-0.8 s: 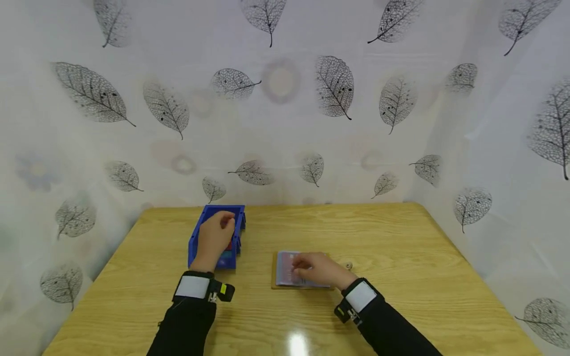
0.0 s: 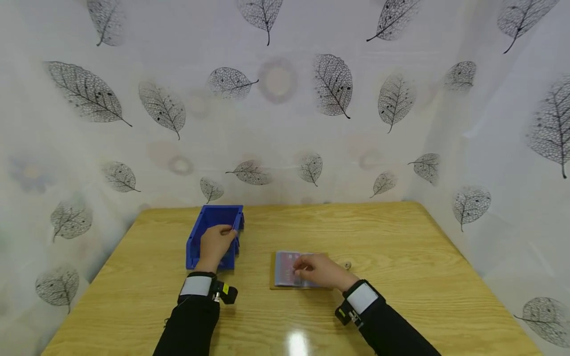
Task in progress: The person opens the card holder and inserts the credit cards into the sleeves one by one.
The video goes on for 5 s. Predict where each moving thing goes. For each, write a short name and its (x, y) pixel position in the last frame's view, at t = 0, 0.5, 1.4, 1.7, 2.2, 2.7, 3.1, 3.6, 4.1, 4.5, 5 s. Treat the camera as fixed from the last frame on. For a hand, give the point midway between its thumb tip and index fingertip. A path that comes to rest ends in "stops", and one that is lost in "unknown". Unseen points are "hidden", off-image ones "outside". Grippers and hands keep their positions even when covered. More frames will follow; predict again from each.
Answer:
red VIP card: (226, 232) (264, 222) (310, 256) (311, 266) (311, 268) (310, 269) (297, 268) (291, 268) stops
left hand: (232, 228) (255, 223) (283, 276) (282, 280) (283, 279) (282, 278) (283, 279) (283, 279) (277, 269) (270, 262) (266, 256)
right hand: (294, 272) (289, 255) (317, 252) (319, 262) (319, 265) (315, 265) (304, 264) (299, 266) (327, 256) (334, 262) (329, 265)

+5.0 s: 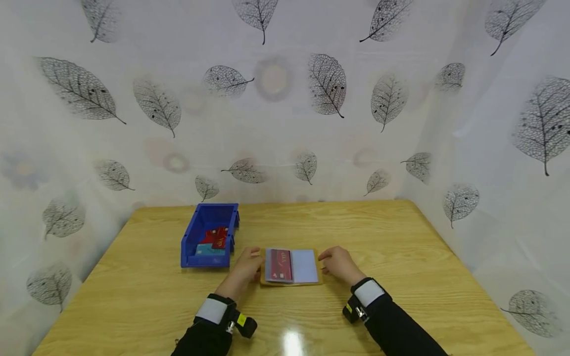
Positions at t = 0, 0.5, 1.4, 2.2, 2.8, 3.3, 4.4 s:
blue plastic bin: (210, 235) (210, 235) (210, 235) (210, 235) (210, 235) (209, 235) (144, 242)
mustard yellow card holder: (292, 267) (287, 264) (292, 265) (293, 262) (290, 261) (290, 264) (276, 262)
left hand: (261, 254) (267, 243) (289, 262) (292, 263) (290, 262) (258, 233) (192, 218)
right hand: (323, 262) (314, 263) (317, 261) (296, 261) (295, 268) (297, 269) (282, 251)

